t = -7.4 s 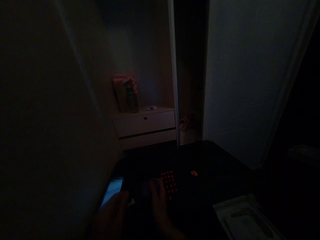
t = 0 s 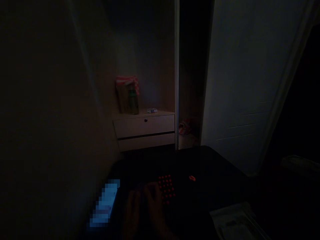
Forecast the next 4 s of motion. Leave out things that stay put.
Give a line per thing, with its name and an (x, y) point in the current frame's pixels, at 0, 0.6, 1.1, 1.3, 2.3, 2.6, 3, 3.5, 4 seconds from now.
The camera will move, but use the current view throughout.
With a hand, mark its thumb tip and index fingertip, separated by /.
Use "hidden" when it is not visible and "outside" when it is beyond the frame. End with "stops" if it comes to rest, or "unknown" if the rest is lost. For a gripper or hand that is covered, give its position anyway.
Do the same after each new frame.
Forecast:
left hand: (138, 193)/(137, 192) (139, 194)/(138, 192) (140, 194)/(138, 192) (140, 193)/(139, 192) (137, 200)/(137, 197) (137, 201)/(137, 197) (143, 196)/(142, 195) (143, 199)/(144, 198) (143, 200)/(144, 198)
right hand: (147, 188)/(146, 187) (145, 192)/(143, 185) (145, 189)/(143, 189) (145, 189)/(143, 188) (143, 190)/(142, 190) (144, 189)/(144, 189) (146, 189)/(143, 191) (146, 186)/(141, 194) (145, 190)/(142, 194)

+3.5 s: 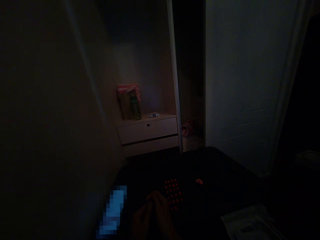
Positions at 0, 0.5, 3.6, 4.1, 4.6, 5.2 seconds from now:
left hand: (150, 205)/(152, 204) (151, 207)/(151, 205) (142, 203)/(142, 201) (140, 204)/(141, 203) unknown
right hand: (153, 192)/(149, 200) (152, 195)/(149, 200) (146, 197)/(142, 196) (148, 196)/(143, 197) (147, 199)/(146, 199) (151, 193)/(149, 190)

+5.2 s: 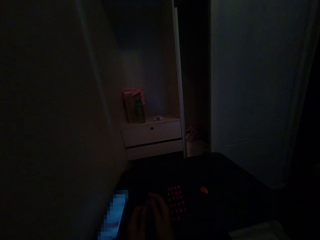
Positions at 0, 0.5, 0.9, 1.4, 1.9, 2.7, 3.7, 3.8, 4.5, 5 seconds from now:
right hand: (153, 201)/(150, 196) (152, 204)/(148, 203) (152, 205)/(148, 206) (152, 203)/(151, 199) (150, 206)/(148, 202) (150, 206)/(148, 201) (151, 205)/(150, 200) (152, 205)/(149, 201) (150, 205)/(147, 203) (149, 207)/(149, 204)

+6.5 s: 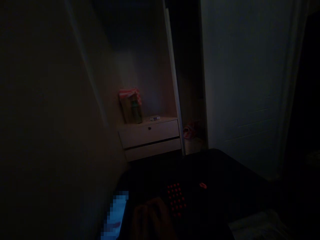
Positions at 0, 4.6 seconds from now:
right hand: (150, 208)/(148, 206) (155, 203)/(151, 199)

